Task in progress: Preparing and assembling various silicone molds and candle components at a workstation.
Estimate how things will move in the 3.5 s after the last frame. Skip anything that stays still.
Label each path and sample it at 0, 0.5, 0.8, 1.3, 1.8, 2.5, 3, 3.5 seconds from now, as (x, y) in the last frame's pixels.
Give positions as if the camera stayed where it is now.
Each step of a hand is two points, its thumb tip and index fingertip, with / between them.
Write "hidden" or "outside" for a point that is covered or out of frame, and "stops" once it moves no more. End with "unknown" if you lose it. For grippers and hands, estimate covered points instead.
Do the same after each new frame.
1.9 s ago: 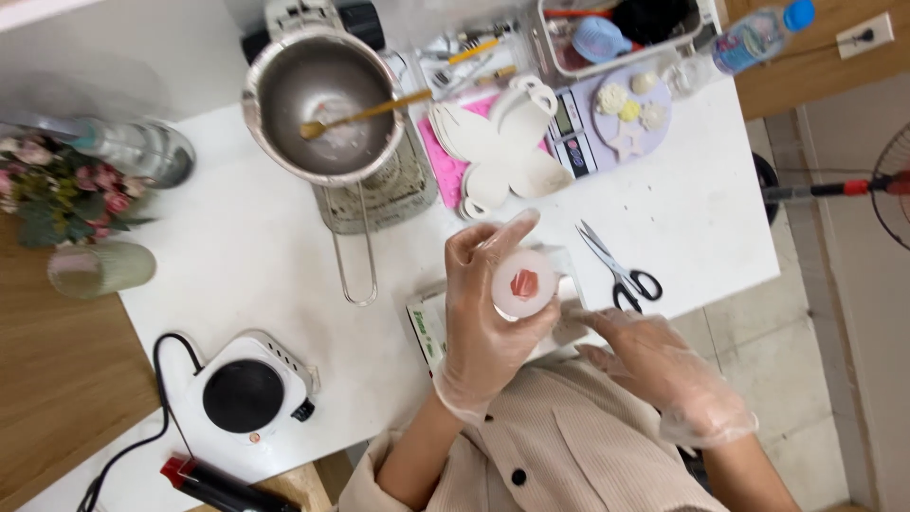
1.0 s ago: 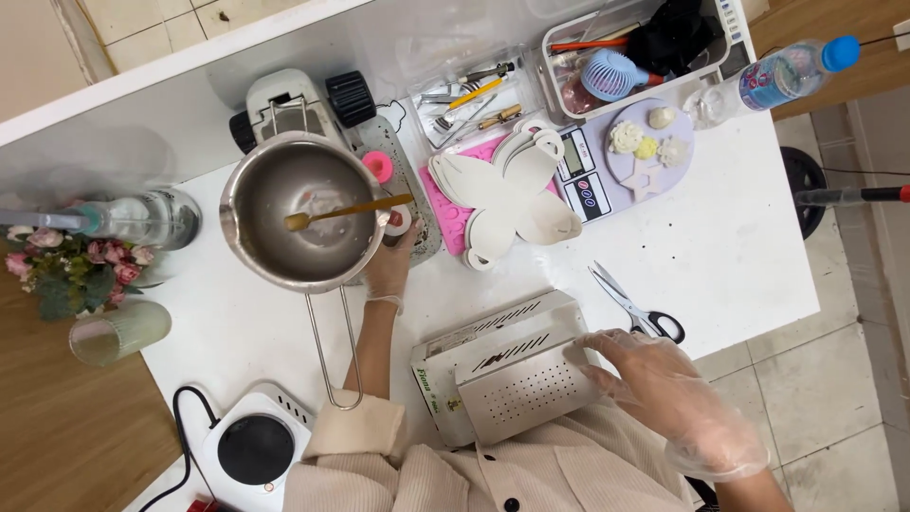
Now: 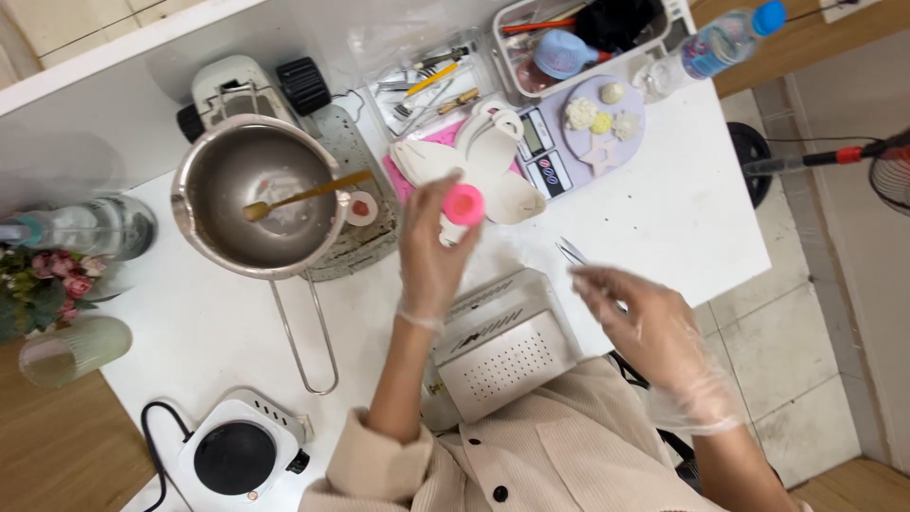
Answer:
pink round silicone mold: (462, 205) (629, 415) outside outside outside (366, 396) hidden hidden
left hand: (482, 220)/(461, 172) (632, 438)/(634, 395) outside/(667, 510) outside/(564, 482) outside/(481, 500) (357, 383)/(363, 348) (309, 212)/(285, 197) (320, 196)/(305, 180)
right hand: (573, 296)/(572, 272) (694, 380)/(601, 336) (715, 473)/(626, 403) (602, 488)/(574, 446) outside/(488, 485) (515, 379)/(501, 372) (545, 293)/(543, 287) (536, 296)/(537, 290)

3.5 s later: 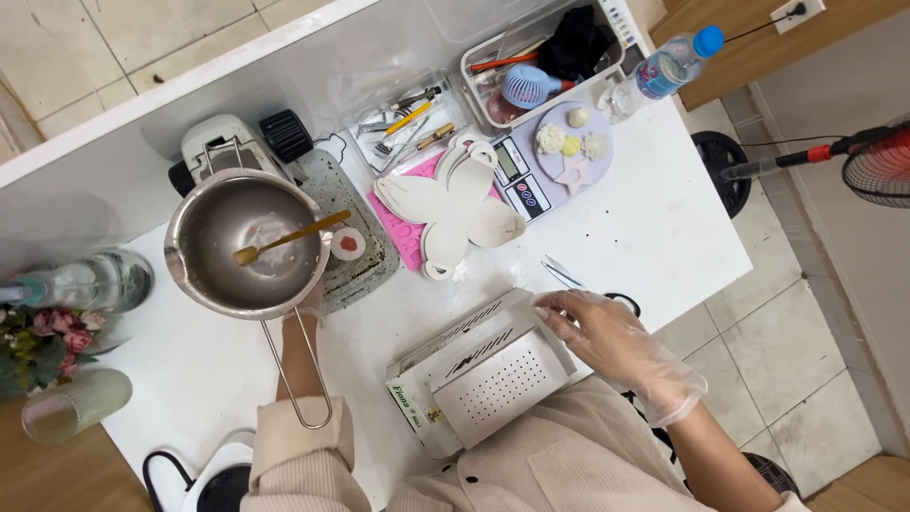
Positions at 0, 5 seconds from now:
right hand: (542, 313)/(542, 308) (578, 176)/(577, 203)

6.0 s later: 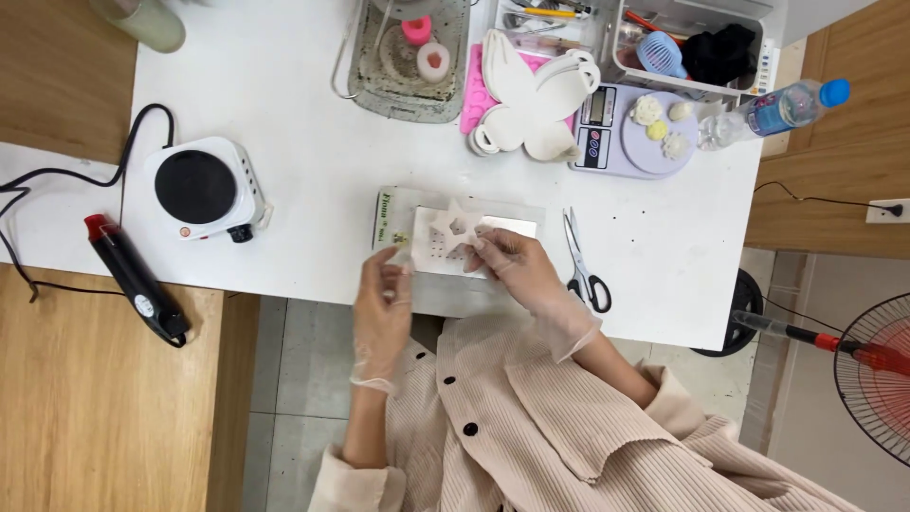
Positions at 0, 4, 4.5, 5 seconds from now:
white wax star: (456, 226) hidden hidden outside

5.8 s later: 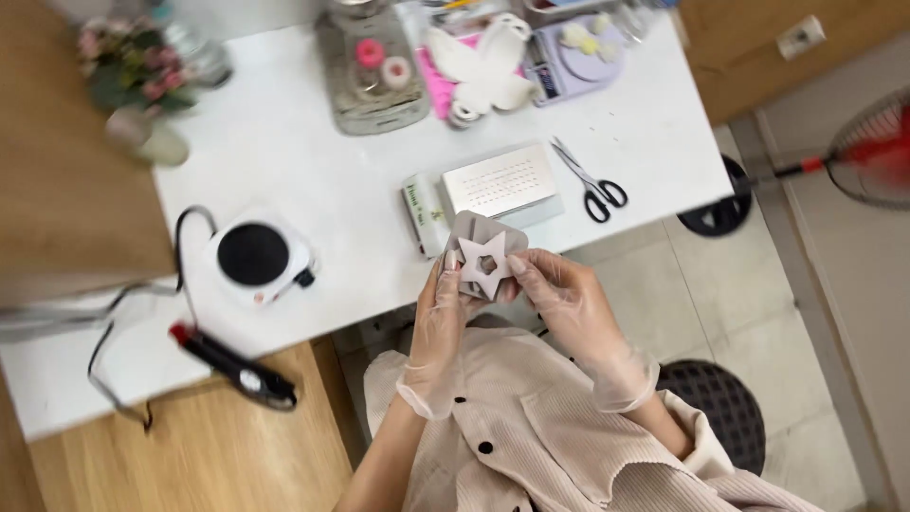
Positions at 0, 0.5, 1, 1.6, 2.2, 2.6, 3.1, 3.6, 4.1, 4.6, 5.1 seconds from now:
white wax star: (485, 263) (525, 213) (509, 219) (512, 214) (512, 215) (513, 215) (512, 214) (512, 207) (513, 215) stops
grey square plate with star shape: (482, 252) (487, 211) (505, 214) (510, 215) (509, 215) (512, 216) stops
large white wax flower: (573, 34) (573, 34) (573, 34) (573, 34) (573, 34) (573, 34) (573, 34) (573, 34) (573, 34) (573, 34) (587, 56)
left hand: (450, 267)/(465, 247) (473, 209)/(463, 183) (518, 225)/(487, 175) (516, 222)/(500, 187) (521, 225)/(505, 189) (522, 225)/(506, 189) (522, 222)/(508, 186) (530, 216)/(511, 172) (640, 215)/(618, 164) (636, 242)/(610, 196) (571, 229)/(545, 211)
right hand: (520, 267)/(502, 275) (548, 194)/(538, 209) (531, 184)/(523, 195) (539, 196)/(529, 184) (536, 222)/(529, 180) (537, 219)/(532, 180) (537, 219)/(533, 180) (544, 209)/(541, 164) (605, 118)/(603, 108) (607, 61)/(623, 32) (576, 71)/(597, 32)

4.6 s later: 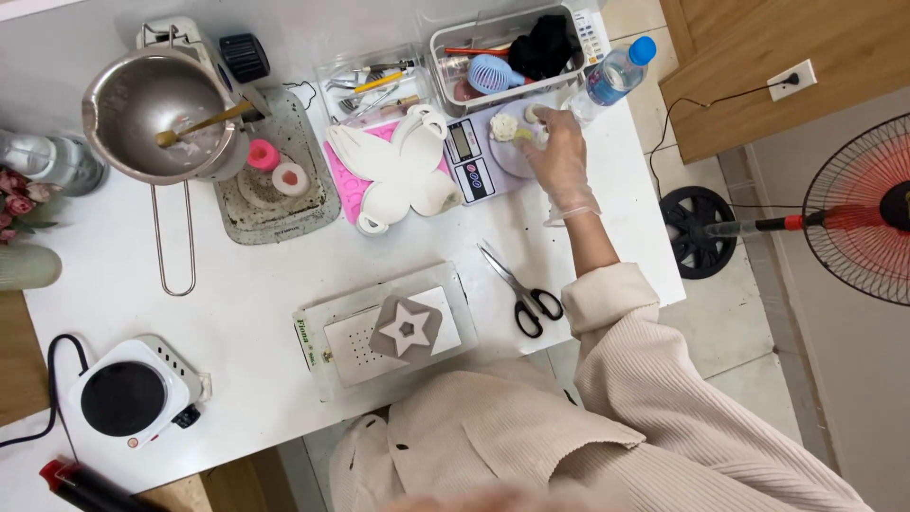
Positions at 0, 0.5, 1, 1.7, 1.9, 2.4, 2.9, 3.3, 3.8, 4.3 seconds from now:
large white wax flower: (503, 127) (506, 123) (483, 166) (397, 325) (400, 323) (402, 318) (490, 191) (501, 119) stops
small cream wax flower bud: (533, 114) (533, 114) (533, 114) (533, 114) (533, 114) (533, 114) (533, 114) (533, 114) (543, 106) (491, 185)
left hand: (481, 469)/(464, 390) (419, 429)/(402, 386) (396, 413)/(388, 383) (364, 432)/(362, 405) (358, 443)/(357, 414) (362, 444)/(360, 416) (377, 419)/(376, 395) (400, 395)/(395, 371) (420, 383)/(415, 365) (357, 362)/(343, 338)
right hand: (518, 144)/(533, 111) (496, 136)/(516, 95) (477, 186)/(484, 148) (400, 352)/(391, 307) (400, 357)/(390, 305) (407, 349)/(398, 302) (479, 215)/(490, 181) (494, 133)/(512, 105) (540, 116)/(554, 87) (490, 201)/(492, 174)

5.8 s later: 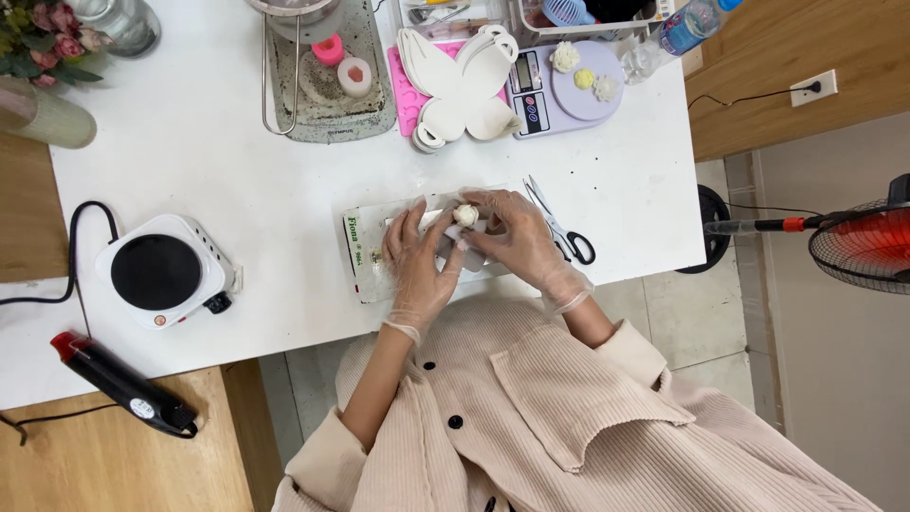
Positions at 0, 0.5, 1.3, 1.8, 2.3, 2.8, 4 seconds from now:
translucent white wax flower: (604, 88) (604, 88) (610, 88) (547, 196) (498, 233) stops
left hand: (464, 248)/(451, 216) (464, 248)/(455, 210) (468, 247)/(456, 212) (472, 251)/(453, 208) (465, 258)/(438, 194) (468, 256)/(465, 185) (465, 257)/(466, 194)
right hand: (468, 239)/(464, 194) (589, 145)/(607, 111) (601, 99)/(627, 71) (553, 208)/(567, 162) (498, 262)/(501, 197) (490, 258)/(499, 193) (488, 254)/(499, 191)

